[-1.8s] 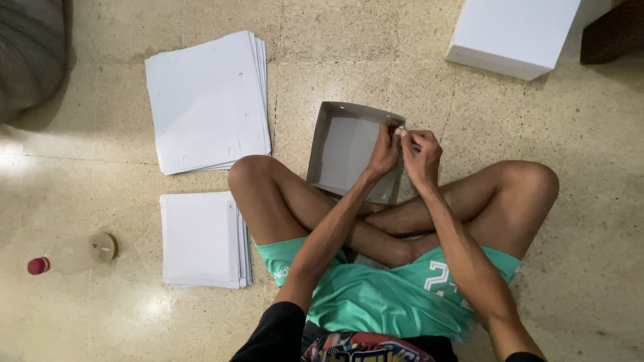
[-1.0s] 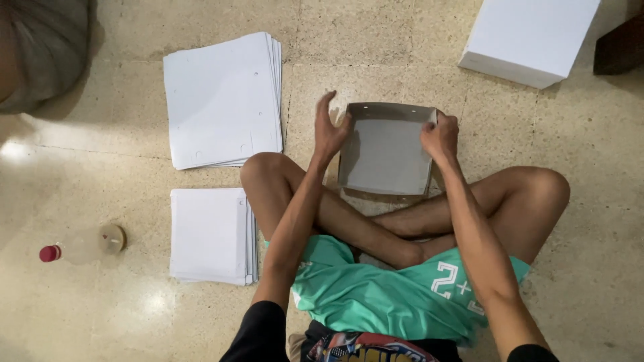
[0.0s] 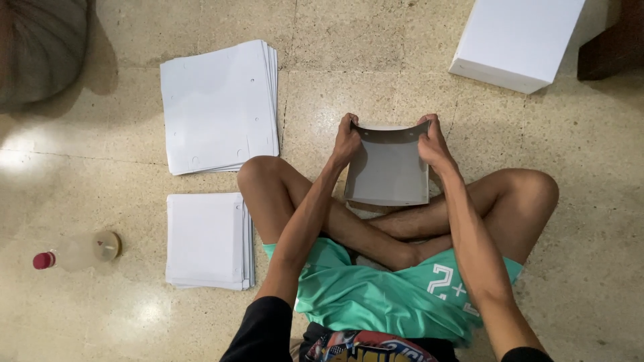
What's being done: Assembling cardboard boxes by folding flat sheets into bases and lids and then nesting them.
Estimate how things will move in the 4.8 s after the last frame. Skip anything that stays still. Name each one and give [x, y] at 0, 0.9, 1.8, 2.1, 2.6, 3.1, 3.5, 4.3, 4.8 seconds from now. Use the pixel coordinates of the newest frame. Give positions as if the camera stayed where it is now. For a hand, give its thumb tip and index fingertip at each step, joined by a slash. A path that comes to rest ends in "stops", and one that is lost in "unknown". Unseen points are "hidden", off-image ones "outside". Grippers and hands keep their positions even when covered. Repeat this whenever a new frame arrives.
deep cardboard box base: [388, 164] [392, 113] [385, 107] [387, 104] [369, 94] [396, 114] [394, 113] [363, 101] [386, 116]
left hand: [354, 133]/[359, 124] [369, 150]/[343, 130] [355, 150]/[349, 132] [358, 150]/[342, 127] [346, 136]/[326, 121] [373, 154]/[353, 126] [354, 152]/[353, 131] [342, 147]/[325, 123] [351, 156]/[344, 132]
right hand: [428, 134]/[419, 123] [433, 125]/[448, 121] [418, 145]/[423, 155] [413, 149]/[426, 130] [380, 183]/[378, 166] [416, 156]/[437, 131] [420, 153]/[428, 132] [387, 175]/[401, 151] [408, 159]/[422, 136]

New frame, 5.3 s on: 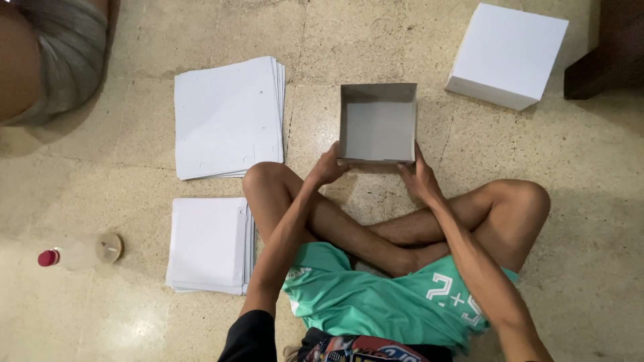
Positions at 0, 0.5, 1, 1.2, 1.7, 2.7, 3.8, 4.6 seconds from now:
deep cardboard box base: [377, 124] [370, 124] [359, 128] stops
white and grey cardboard lid sheet: [207, 242] [207, 242] [207, 242] [207, 242] [207, 242] [209, 238] [226, 175] [444, 168]
left hand: [352, 167]/[342, 144] [332, 166]/[324, 153] [185, 261]/[176, 251] [190, 292]/[167, 288] [205, 297]/[181, 293] [204, 295]/[182, 291] [208, 301]/[183, 297] [240, 200]/[215, 192]
right hand: [396, 163]/[414, 139] [390, 169]/[407, 148] [441, 196]/[458, 202] [370, 199]/[377, 185] [203, 231]/[204, 210] [220, 227]/[218, 201] [256, 184]/[252, 175] [485, 209]/[480, 203]

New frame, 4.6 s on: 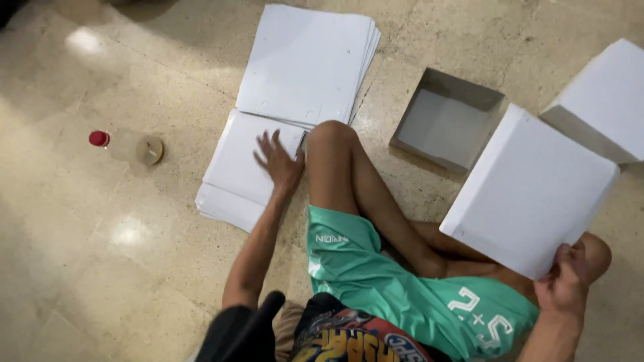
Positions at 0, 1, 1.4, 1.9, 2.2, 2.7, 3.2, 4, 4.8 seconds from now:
deep cardboard box base: [447, 120] [447, 120] [447, 120] [460, 114] [461, 88] [462, 65] stops
white and grey cardboard lid sheet: [529, 191] [494, 190] [490, 188] [505, 195] [497, 190] [545, 174] [461, 174] [445, 169] [441, 161]
left hand: [299, 150]/[278, 134] [290, 150]/[280, 146] [302, 140]/[300, 130] [442, 162]/[451, 150] [450, 127]/[456, 124] [450, 103]/[458, 93] [406, 122]/[399, 128] [410, 137]/[407, 121] [502, 130]/[501, 127]
right hand: [566, 249]/[561, 241] [535, 237]/[526, 229] [531, 236]/[522, 227] [548, 239]/[542, 238] [547, 225]/[541, 222] [563, 211]/[567, 210] [460, 216]/[455, 213] [493, 178]/[501, 177] [502, 163]/[497, 166]

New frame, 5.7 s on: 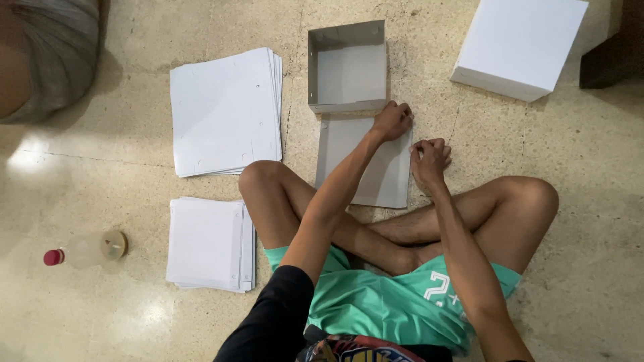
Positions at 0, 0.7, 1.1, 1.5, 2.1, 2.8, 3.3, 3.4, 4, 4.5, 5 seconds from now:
white and grey cardboard lid sheet: [364, 161] [358, 167] [356, 170] [354, 172] [354, 171] [354, 172] [355, 172] [355, 172] [365, 166] [383, 163] [376, 146]
left hand: [410, 116]/[408, 116] [399, 131]/[399, 127] [396, 142]/[399, 137] [396, 149]/[397, 144] [395, 150]/[398, 145] [397, 156]/[400, 149] [399, 154]/[402, 147] [399, 153]/[402, 147] [424, 176]/[421, 174] [399, 211]/[398, 211] [347, 181]/[348, 182]
right hand: [411, 148]/[415, 150] [411, 144]/[412, 148] [408, 144]/[405, 148] [405, 143]/[402, 146] [406, 144]/[402, 148] [407, 146]/[404, 149] [409, 151]/[401, 147] [408, 153]/[400, 147] [431, 149]/[427, 145] [435, 143]/[445, 135] [431, 176]/[433, 173]

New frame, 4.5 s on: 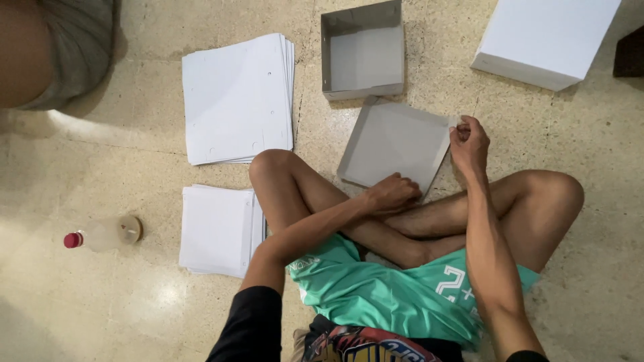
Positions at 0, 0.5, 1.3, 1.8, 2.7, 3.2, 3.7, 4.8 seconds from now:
white and grey cardboard lid sheet: [395, 149] [389, 132] [397, 132] [391, 129] [380, 127] [380, 126] [380, 126] [385, 135]
left hand: [410, 198]/[410, 198] [358, 167]/[359, 168] [357, 151]/[358, 150] [409, 188]/[405, 176] [408, 169]/[409, 166] [404, 167]/[409, 162] [405, 170]/[409, 164] [409, 182]/[410, 168]
right hand: [452, 128]/[462, 120] [445, 163]/[447, 161] [424, 180]/[418, 177] [417, 172]/[414, 170] [421, 163]/[417, 170] [417, 163]/[415, 170] [418, 165]/[417, 170] [418, 174]/[425, 184]

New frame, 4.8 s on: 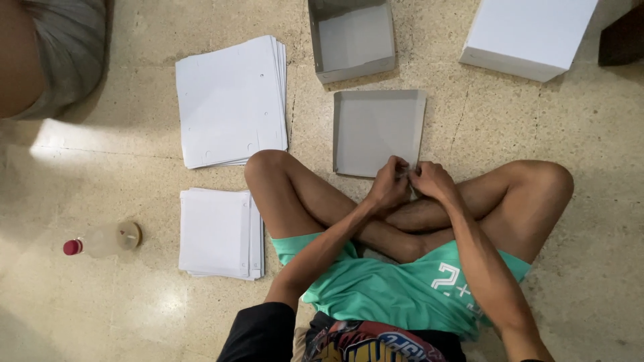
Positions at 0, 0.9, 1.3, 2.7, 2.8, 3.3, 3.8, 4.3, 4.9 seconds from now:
white and grey cardboard lid sheet: [378, 134] [376, 134] [379, 141] [371, 149] stops
left hand: [404, 179]/[404, 165] [424, 94]/[416, 101] [420, 109]/[417, 110] [417, 136]/[417, 135] [416, 136]/[418, 134] [415, 139]/[418, 135] [416, 140]/[417, 135] [418, 142]/[419, 136] [419, 146]/[422, 138]
right hand: [412, 171]/[420, 181] [406, 172]/[417, 170] [409, 178]/[418, 188] [428, 134]/[424, 136] [427, 134]/[423, 137] [425, 135]/[421, 137] [424, 135]/[420, 136] [425, 137]/[420, 140] [426, 138]/[422, 144]

